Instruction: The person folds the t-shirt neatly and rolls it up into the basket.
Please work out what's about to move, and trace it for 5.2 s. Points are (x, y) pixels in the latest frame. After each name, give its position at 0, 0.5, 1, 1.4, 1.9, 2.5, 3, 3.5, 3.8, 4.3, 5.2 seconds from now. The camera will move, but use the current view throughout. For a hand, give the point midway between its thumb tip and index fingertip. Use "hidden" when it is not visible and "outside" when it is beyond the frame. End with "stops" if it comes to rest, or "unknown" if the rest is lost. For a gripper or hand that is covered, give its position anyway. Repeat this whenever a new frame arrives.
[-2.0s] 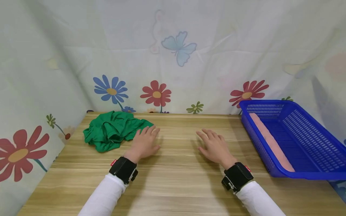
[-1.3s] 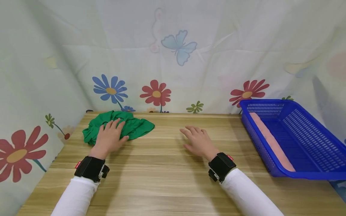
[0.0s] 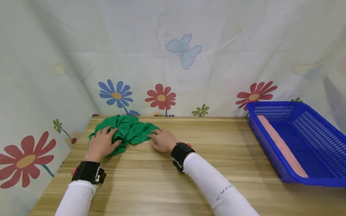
green t-shirt: (124, 132) (126, 131) (132, 132) (143, 133) (158, 135) (181, 136) (192, 137) (195, 138) (195, 139) (188, 139) (187, 141)
left hand: (123, 134) (126, 136) (134, 137) (145, 138) (160, 140) (183, 142) (193, 143) (195, 143) (192, 141) (170, 145) (163, 138)
right hand: (154, 139) (150, 141) (160, 141) (171, 142) (185, 144) (205, 147) (217, 149) (219, 149) (214, 146) (192, 146) (202, 130)

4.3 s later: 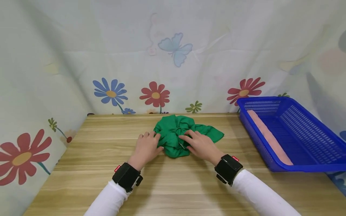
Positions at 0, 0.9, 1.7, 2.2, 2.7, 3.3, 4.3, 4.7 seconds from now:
green t-shirt: (180, 133) (180, 135) (178, 126) (187, 123) (191, 133) (186, 129) stops
left hand: (165, 140) (158, 134) (156, 109) (171, 106) (184, 114) (159, 126) (158, 132) (160, 131)
right hand: (186, 141) (194, 125) (212, 95) (217, 95) (207, 112) (186, 143) (190, 141) (197, 119)

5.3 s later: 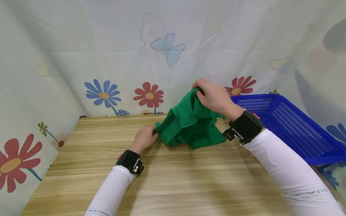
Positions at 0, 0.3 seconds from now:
left hand: (160, 133) (158, 122)
right hand: (196, 91) (205, 81)

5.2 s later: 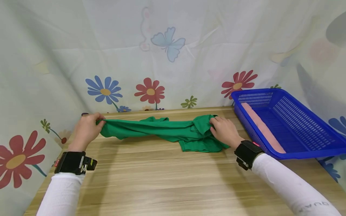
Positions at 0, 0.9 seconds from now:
right hand: (212, 125) (219, 99)

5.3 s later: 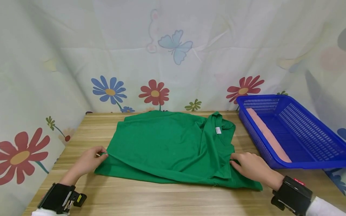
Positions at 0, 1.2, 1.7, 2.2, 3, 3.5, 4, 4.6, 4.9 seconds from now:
left hand: (112, 153) (108, 171) (113, 165) (117, 158) (118, 161) (126, 149) (138, 138) (136, 139) unknown
right hand: (231, 161) (226, 171) (227, 159) (228, 152) (235, 161) (230, 162) (214, 133) (217, 137) (220, 139)

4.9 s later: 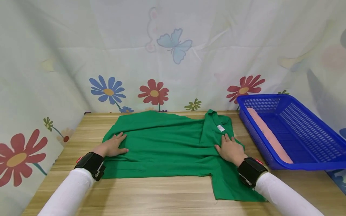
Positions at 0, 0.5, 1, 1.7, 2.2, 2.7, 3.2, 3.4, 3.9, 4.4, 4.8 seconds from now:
right hand: (220, 139) (220, 134) (217, 115) (213, 112) (211, 112) (220, 106) (232, 104) (231, 115) (227, 121) (205, 121) (207, 121)

